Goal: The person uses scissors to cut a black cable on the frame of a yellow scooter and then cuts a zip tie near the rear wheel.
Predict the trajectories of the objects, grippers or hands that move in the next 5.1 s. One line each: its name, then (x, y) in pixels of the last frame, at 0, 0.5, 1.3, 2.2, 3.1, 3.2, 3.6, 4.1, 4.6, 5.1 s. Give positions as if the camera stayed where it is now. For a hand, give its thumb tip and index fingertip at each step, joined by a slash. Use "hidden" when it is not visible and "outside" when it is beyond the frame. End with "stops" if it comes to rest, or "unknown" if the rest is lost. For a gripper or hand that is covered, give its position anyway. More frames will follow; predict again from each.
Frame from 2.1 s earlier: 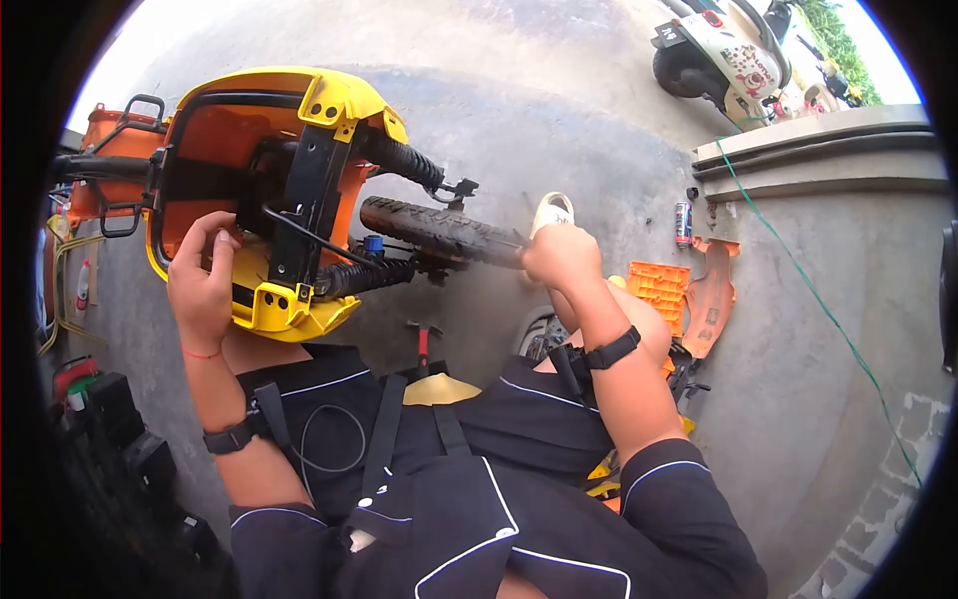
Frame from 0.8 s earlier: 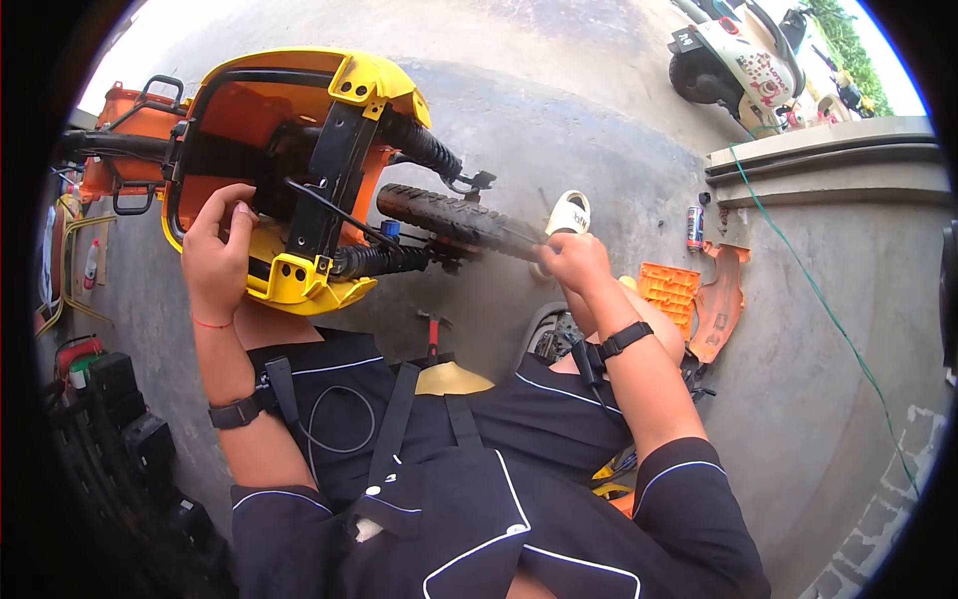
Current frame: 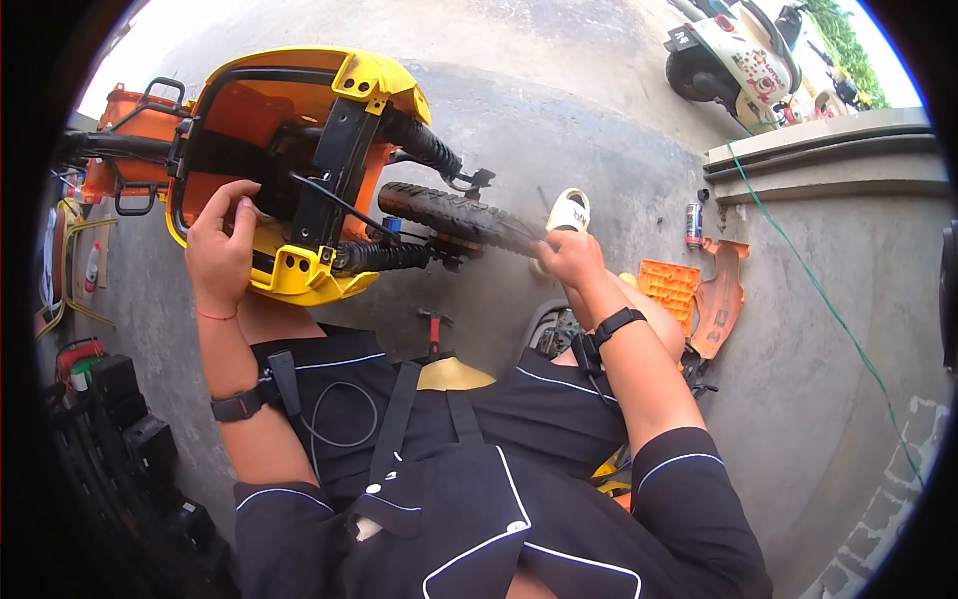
blue-handled scissors: (539, 247) (538, 244) (536, 247) (541, 242) (537, 226) (537, 225) (535, 218) (535, 237) (536, 241) (534, 245)
scooter rear wheel with black tire: (461, 220) (461, 220) (461, 219) (454, 218) (442, 211) (442, 212) (454, 219) stops
right hand: (536, 244)/(551, 250) (535, 245)/(554, 252) (533, 244)/(552, 252) (539, 246)/(562, 252) (515, 218)/(514, 209) (515, 212)/(515, 203) (539, 220)/(550, 216) (536, 238)/(553, 241) (534, 243)/(552, 250) (532, 246)/(543, 254)

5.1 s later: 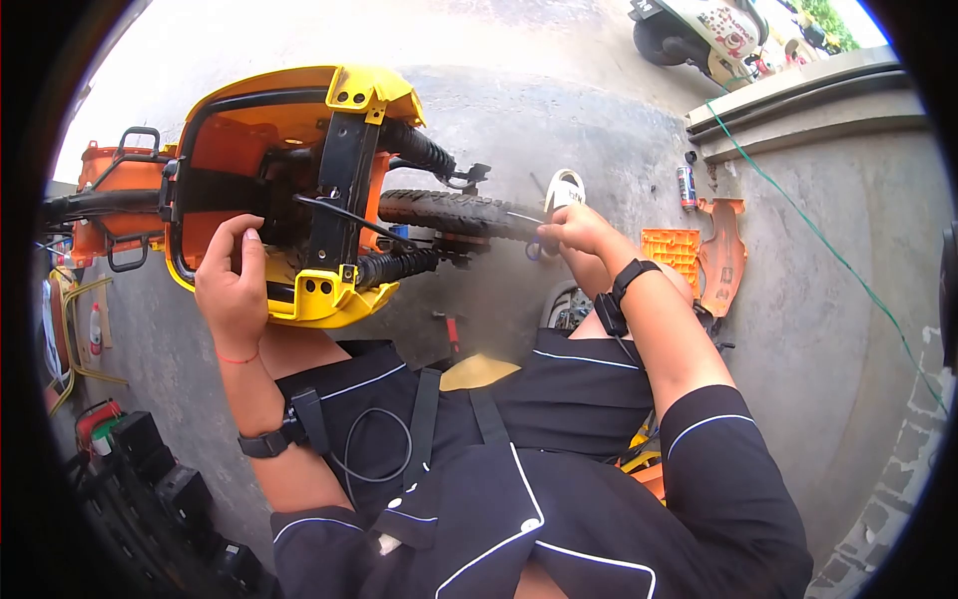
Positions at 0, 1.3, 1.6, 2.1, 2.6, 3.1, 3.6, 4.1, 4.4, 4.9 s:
blue-handled scissors: (542, 231) (540, 197) (547, 212) (501, 235) hidden hidden hidden hidden hidden hidden
right hand: (540, 232)/(551, 238) (520, 207)/(540, 191) (524, 208)/(561, 212) (526, 233)/(527, 236) (522, 224)/(521, 227) (535, 206)/(528, 202) (534, 212)/(539, 206) (529, 219)/(564, 218) stops

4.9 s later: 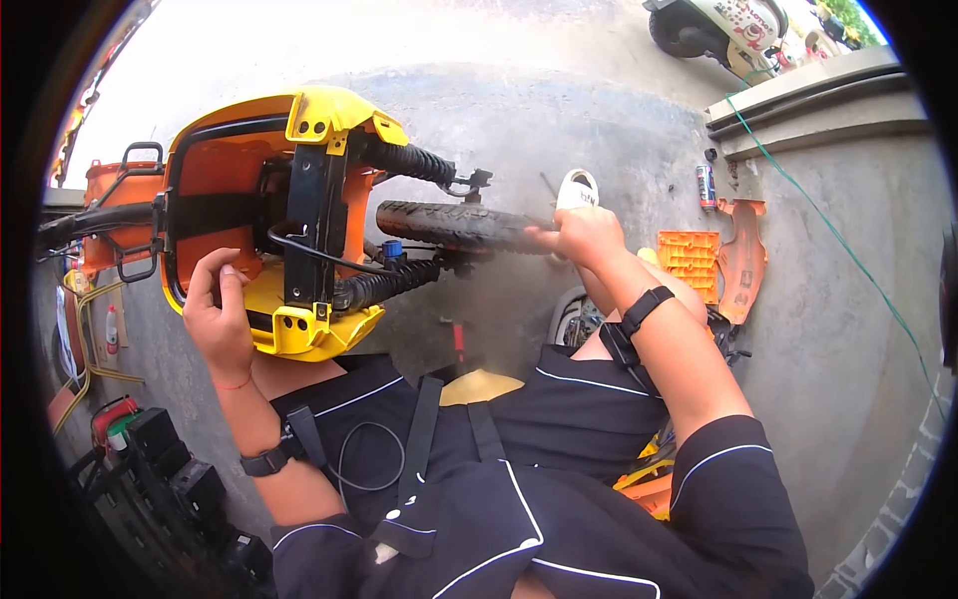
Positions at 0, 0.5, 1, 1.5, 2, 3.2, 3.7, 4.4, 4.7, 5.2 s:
scooter rear wheel with black tire: (461, 228) (472, 224) (468, 230) (463, 243) (451, 232) (472, 225) (474, 229) (499, 221) (507, 217) (447, 218)
left hand: (228, 268)/(235, 254) (226, 269)/(233, 254) (220, 272)/(226, 257) (221, 280)/(227, 266) (224, 273)/(231, 260) (203, 286)/(215, 271) (209, 281)/(220, 267) stops
right hand: (531, 235)/(569, 233) (531, 239)/(568, 235) (531, 240)/(564, 234) (539, 239)/(548, 236) (528, 230)/(524, 227) (535, 221)/(559, 220) (544, 210)/(565, 213) (540, 182)/(539, 185) (507, 209)/(504, 203) (485, 223)/(501, 224)

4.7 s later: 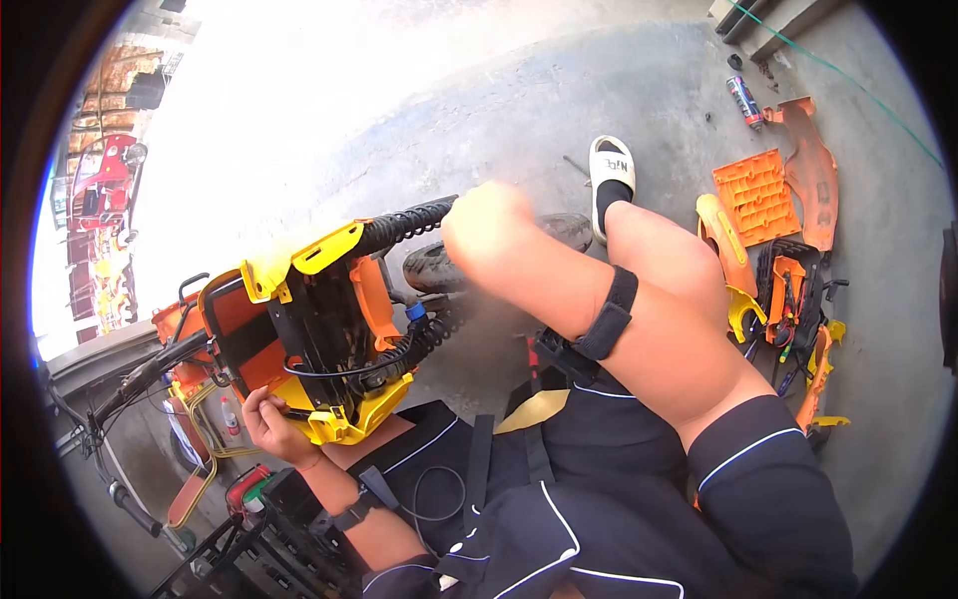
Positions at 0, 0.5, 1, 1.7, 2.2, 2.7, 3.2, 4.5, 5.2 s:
blue-handled scissors: hidden hidden hidden (542, 245) (546, 246) (541, 244) (449, 257) (608, 203) (643, 239)
scooter rear wheel with black tire: (486, 261) (431, 283) (478, 265) (479, 265) (482, 260) (482, 259) (461, 270) (487, 257) (487, 257)
right hand: (481, 255)/(480, 245) (457, 282)/(476, 276) (544, 270)/(561, 257) (545, 258)/(568, 250) (545, 257)/(572, 252) (542, 256)/(570, 248) (478, 262)/(478, 257) (618, 215)/(598, 203) (631, 228)/(631, 230)

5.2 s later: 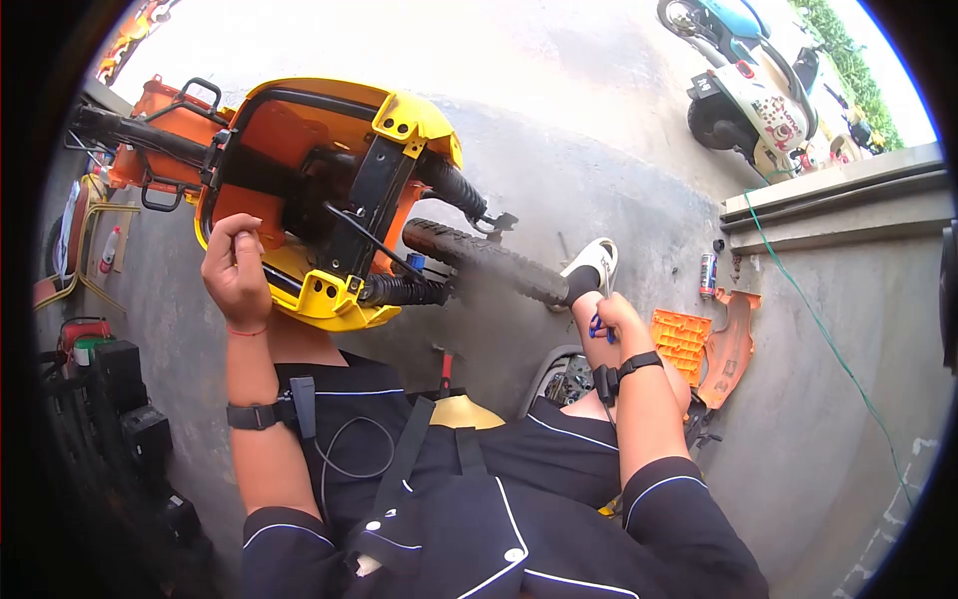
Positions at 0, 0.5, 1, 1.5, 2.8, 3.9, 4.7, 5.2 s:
blue-handled scissors: (602, 322) (570, 286) (560, 291) (558, 248) (575, 277) (562, 281) (563, 272) (563, 265)
right hand: (599, 309)/(595, 311) (582, 293)/(574, 277) (574, 296)/(560, 280) (568, 281)/(560, 278) (569, 291)/(574, 281) (561, 281)/(567, 264) (542, 241)/(546, 236) (570, 238)/(572, 240)

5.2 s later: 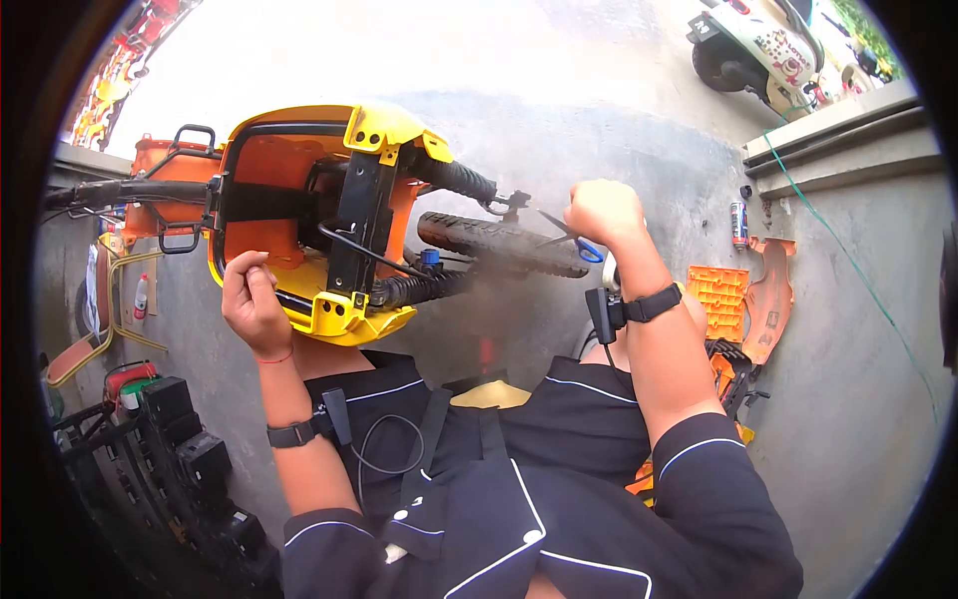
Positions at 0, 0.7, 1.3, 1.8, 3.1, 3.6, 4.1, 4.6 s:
blue-handled scissors: (576, 238) (577, 257) (573, 262) (575, 264) hidden hidden (569, 240) (587, 270)
right hand: (578, 209)/(582, 210) (590, 238)/(586, 249) (593, 242)/(596, 254) (597, 242)/(598, 251) (577, 219)/(590, 230) (550, 208)/(555, 213) (581, 191)/(591, 202) (594, 249)/(595, 259)

